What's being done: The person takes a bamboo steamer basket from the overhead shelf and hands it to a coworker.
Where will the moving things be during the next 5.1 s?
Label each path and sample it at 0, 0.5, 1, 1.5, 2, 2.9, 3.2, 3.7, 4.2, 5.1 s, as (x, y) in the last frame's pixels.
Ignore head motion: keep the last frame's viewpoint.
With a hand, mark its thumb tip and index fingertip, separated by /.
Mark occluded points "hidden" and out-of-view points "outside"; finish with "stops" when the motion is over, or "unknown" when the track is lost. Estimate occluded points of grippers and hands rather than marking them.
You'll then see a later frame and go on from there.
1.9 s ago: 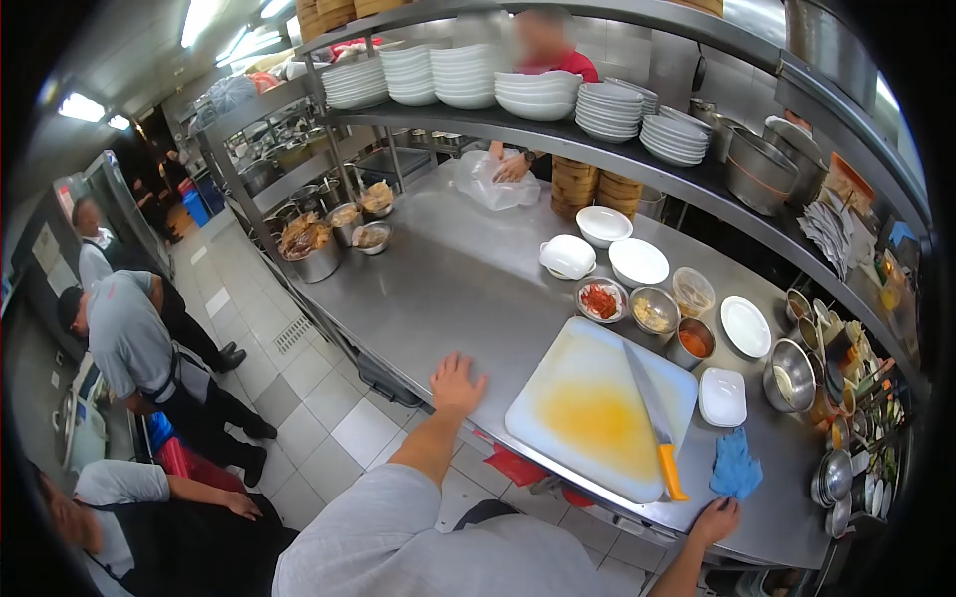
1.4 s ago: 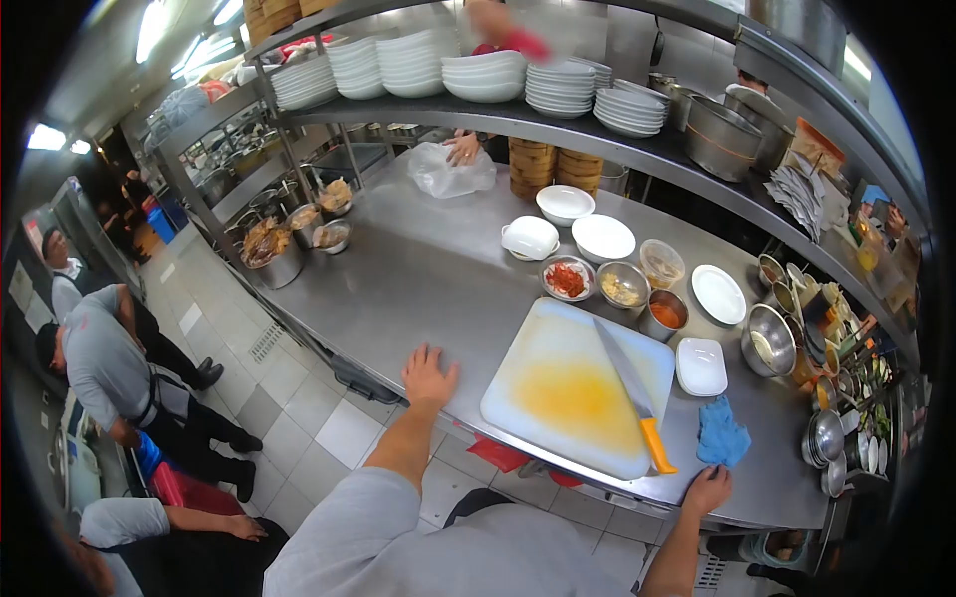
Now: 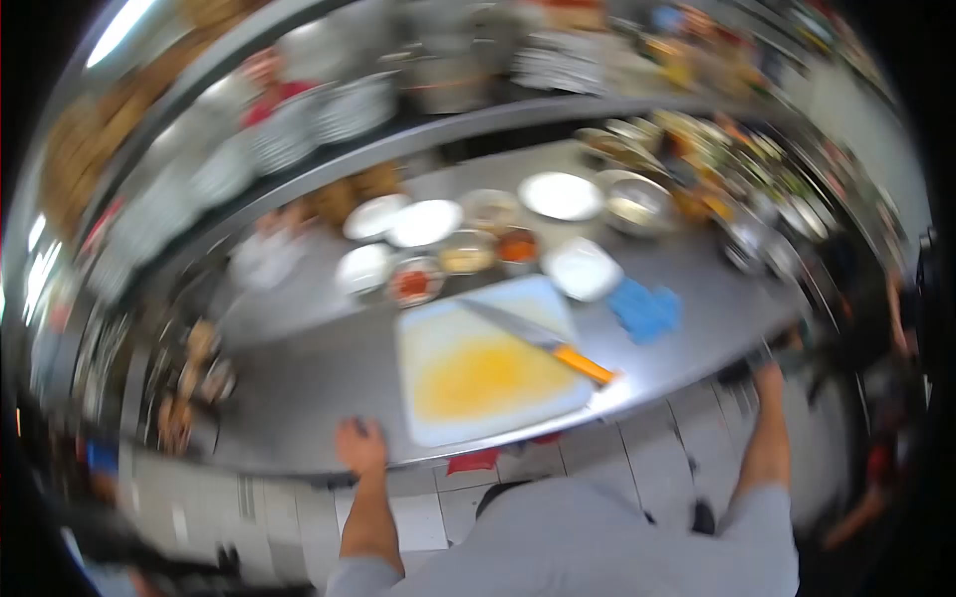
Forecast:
bamboo steamer basket with dark slatted base: hidden hidden (162, 68) (162, 68) (162, 68) (162, 68) (162, 68) (162, 68) (162, 68) (184, 44)
bamboo steamer basket: hidden hidden hidden hidden hidden (91, 74) (118, 57) (124, 53) (110, 70) (78, 121)
stack of two bamboo steamer baskets: hidden hidden (107, 122) (107, 122) (107, 122) (107, 122) (107, 122) (132, 91) (124, 101) (99, 142)
left hand: (371, 420)/(351, 416) (367, 421)/(342, 417) (371, 426)/(348, 415) (129, 177)/(100, 177) (127, 96)/(100, 104) (107, 65)/(102, 65) (131, 45)/(128, 30) (144, 45)/(139, 22) (142, 58)/(128, 30) (181, 59)/(173, 24)
right hand: (759, 360)/(764, 353) (474, 439)/(460, 415) (468, 439)/(457, 413) (443, 400)/(448, 387) stops

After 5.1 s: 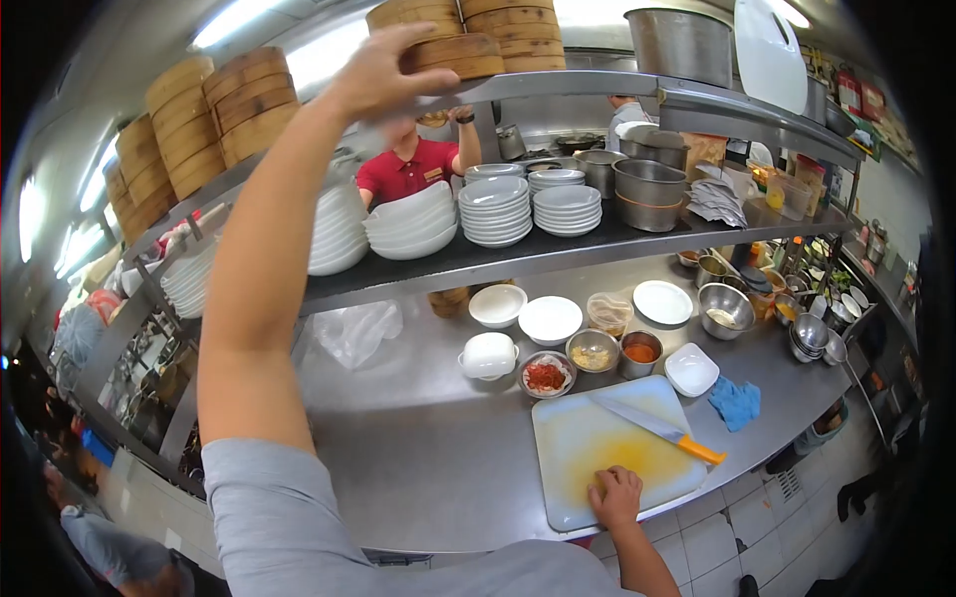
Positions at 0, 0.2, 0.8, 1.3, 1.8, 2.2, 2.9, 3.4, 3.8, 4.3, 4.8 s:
bamboo steamer basket with dark slatted base: (454, 58) (454, 61) (261, 13) (254, 36) (228, 119) (247, 406) outside outside outside (315, 529) (341, 518)
left hand: (445, 74)/(429, 24) (448, 92)/(428, 30) (254, 32)/outside (258, 39)/(242, 19) (251, 170)/(247, 151) (286, 452)/(284, 437) (322, 595)/(307, 593) outside outside (315, 563)/(303, 556) (360, 550)/(321, 546)
right hand: (592, 485)/(599, 473) (593, 485)/(600, 472) (593, 485)/(599, 473) (594, 485)/(600, 473) (591, 487)/(599, 473) (579, 507)/(578, 488) (577, 509)/(574, 492) (575, 510)/(573, 492) (576, 507)/(573, 489) stops

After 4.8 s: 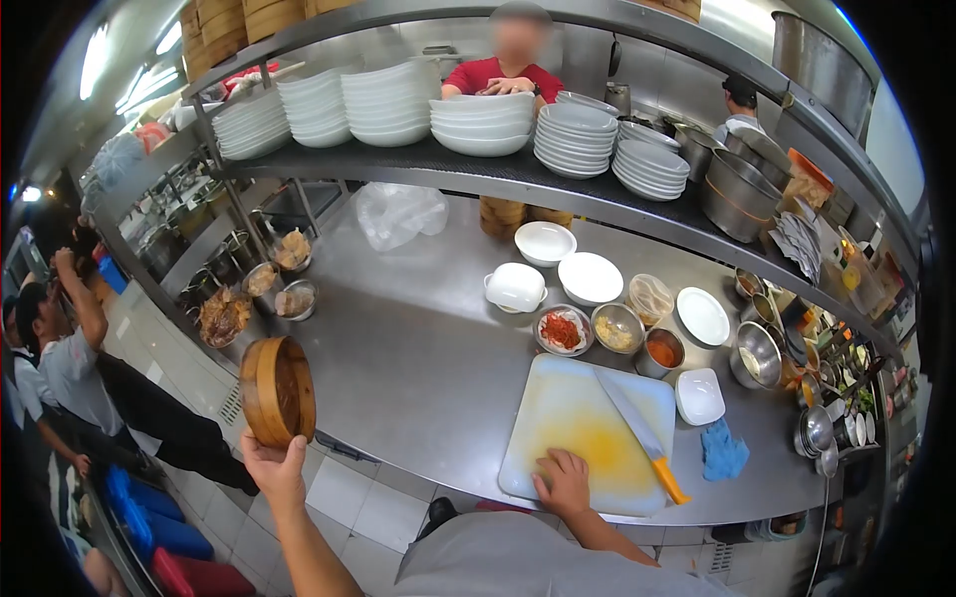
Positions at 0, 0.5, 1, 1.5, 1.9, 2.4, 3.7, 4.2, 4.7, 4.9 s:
bamboo steamer basket with dark slatted base: (278, 391) (275, 364) (312, 378) (318, 383) (351, 382) stops
left hand: (299, 431)/(265, 414) (281, 406)/(243, 381) (287, 401)/(294, 383) (298, 408)/(293, 394) (411, 430)/(388, 414) (440, 461)/(420, 436) (440, 461)/(422, 436) unknown

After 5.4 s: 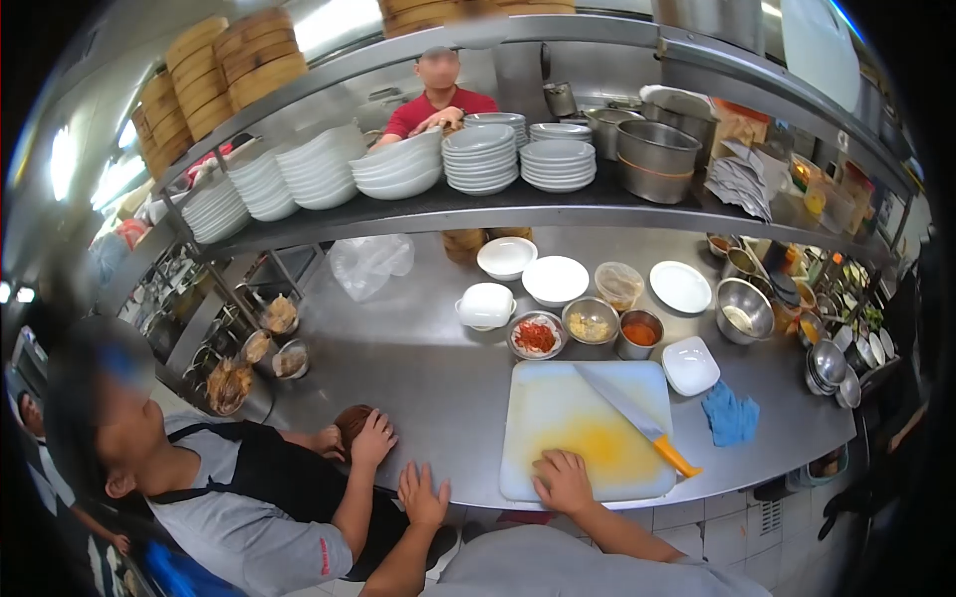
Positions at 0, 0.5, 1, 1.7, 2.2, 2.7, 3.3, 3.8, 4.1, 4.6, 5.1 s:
left hand: (446, 481)/(426, 461) (448, 461)/(424, 451) (446, 460)/(423, 452) (454, 464)/(432, 456) (454, 464)/(431, 456) (456, 464)/(434, 459) (571, 521)/(612, 479) (447, 462)/(422, 453) stops
right hand: (536, 477)/(538, 463) (561, 484)/(565, 462) (783, 482)/(789, 478) outside (726, 448)/(744, 439) stops

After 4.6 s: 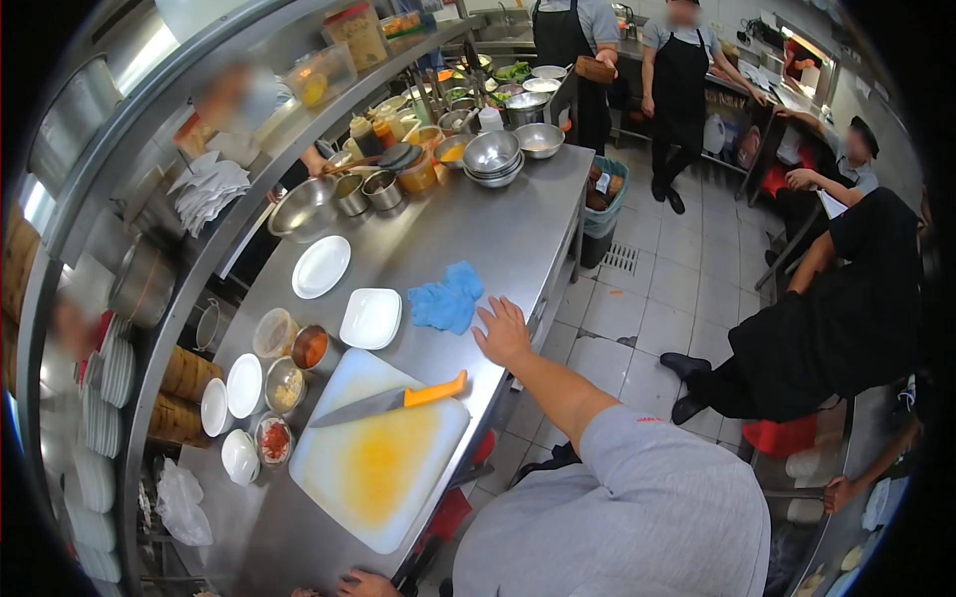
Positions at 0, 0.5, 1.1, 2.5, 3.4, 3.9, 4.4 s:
right hand: (476, 327)/(480, 306) (475, 327)/(480, 304) (478, 323)/(485, 301) (111, 384)/(108, 378) (319, 389)/(292, 368) (457, 321)/(463, 294) unknown

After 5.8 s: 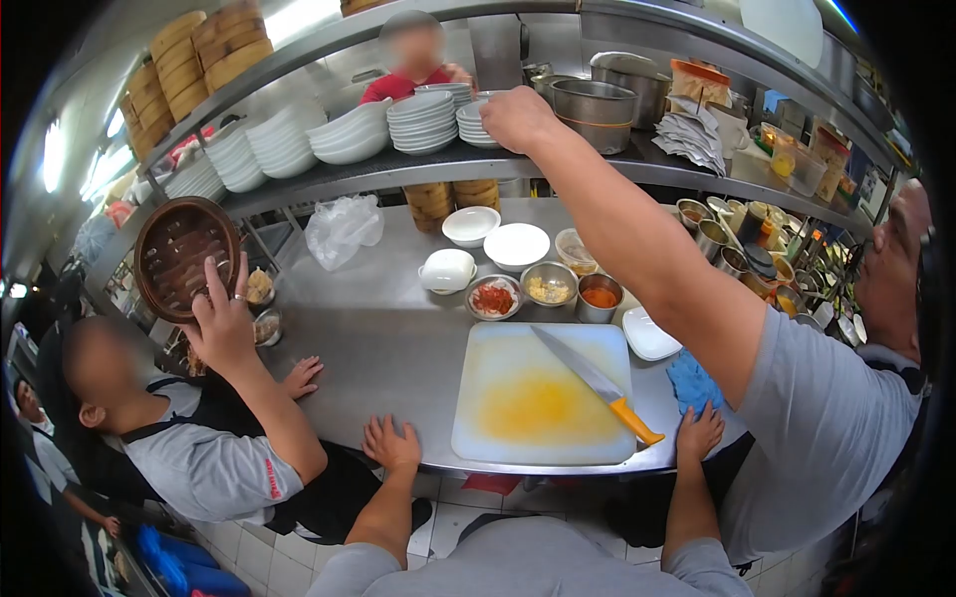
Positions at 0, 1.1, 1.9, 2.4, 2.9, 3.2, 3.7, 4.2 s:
right hand: (692, 407)/(712, 399) (692, 408)/(712, 398) (693, 408)/(713, 400) (672, 251)/(684, 234) (659, 333)/(674, 319) (693, 405)/(710, 401) stops

